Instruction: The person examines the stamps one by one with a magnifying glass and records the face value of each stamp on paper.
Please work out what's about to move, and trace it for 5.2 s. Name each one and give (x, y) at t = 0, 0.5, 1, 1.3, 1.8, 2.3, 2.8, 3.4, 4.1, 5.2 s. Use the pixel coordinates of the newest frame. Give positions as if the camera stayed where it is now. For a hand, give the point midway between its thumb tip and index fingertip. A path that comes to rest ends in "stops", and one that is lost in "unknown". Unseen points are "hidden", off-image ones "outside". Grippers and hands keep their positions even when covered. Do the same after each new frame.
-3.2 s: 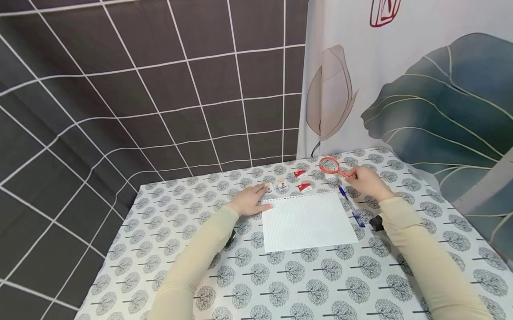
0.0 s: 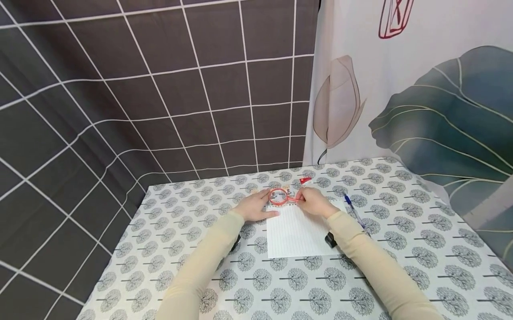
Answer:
red magnifying glass: (285, 198) (285, 197) (286, 197) (287, 197) (299, 189) (316, 180) (334, 180) (349, 182) (362, 186) (374, 191)
right hand: (301, 202) (301, 201) (301, 201) (302, 200) (315, 193) (332, 186) (351, 186) (366, 189) (379, 196) (390, 202)

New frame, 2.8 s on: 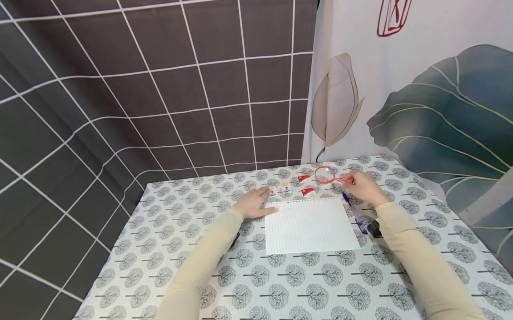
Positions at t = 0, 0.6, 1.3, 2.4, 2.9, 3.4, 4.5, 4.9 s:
red magnifying glass: (332, 178) (347, 180) (360, 184) (372, 189) (374, 189) (373, 188) (367, 183) (367, 183)
right hand: (349, 183) (364, 187) (376, 193) (387, 199) (388, 201) (389, 200) (382, 188) (372, 189)

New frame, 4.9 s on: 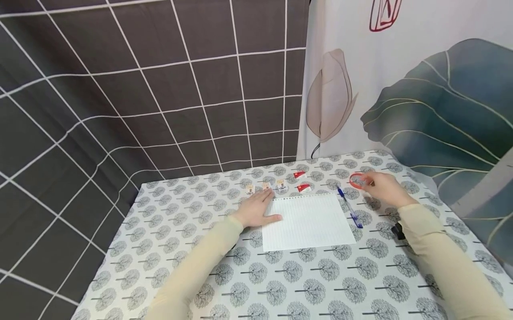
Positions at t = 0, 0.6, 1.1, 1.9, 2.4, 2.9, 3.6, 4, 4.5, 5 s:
blue ballpoint pen: (350, 207) (350, 207) (350, 209) (333, 205) (327, 199) (324, 195) (322, 177) (318, 166) (313, 165) (312, 163)
left hand: (281, 205) (278, 216) stops
right hand: (367, 184) (350, 192) (345, 194) (346, 195) (347, 196) (348, 197) (342, 189) (333, 183) (322, 183) (315, 184)

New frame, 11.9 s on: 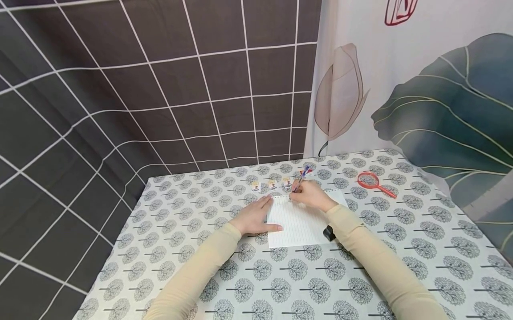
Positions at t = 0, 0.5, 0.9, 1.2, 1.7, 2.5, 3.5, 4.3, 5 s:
blue ballpoint pen: (300, 182) (300, 182) (299, 183) (302, 181) (301, 180) (302, 179) (335, 176) (360, 182) (361, 193)
right hand: (295, 197) (296, 197) (296, 197) (298, 196) (299, 196) (298, 194) (328, 182) (351, 185) (357, 187)

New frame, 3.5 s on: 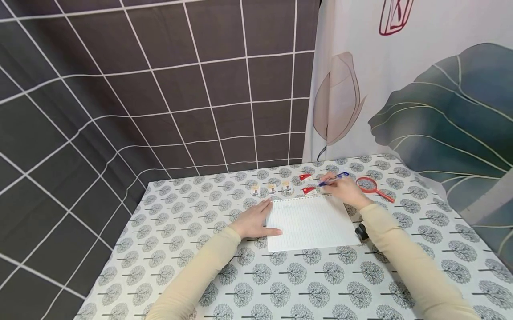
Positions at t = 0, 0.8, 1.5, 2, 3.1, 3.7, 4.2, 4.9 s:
blue ballpoint pen: (333, 180) (358, 185) (359, 196) (342, 208) (363, 208) stops
right hand: (326, 186) (349, 189) (355, 191) (356, 194) (351, 197) (354, 192) (374, 183) (391, 191)

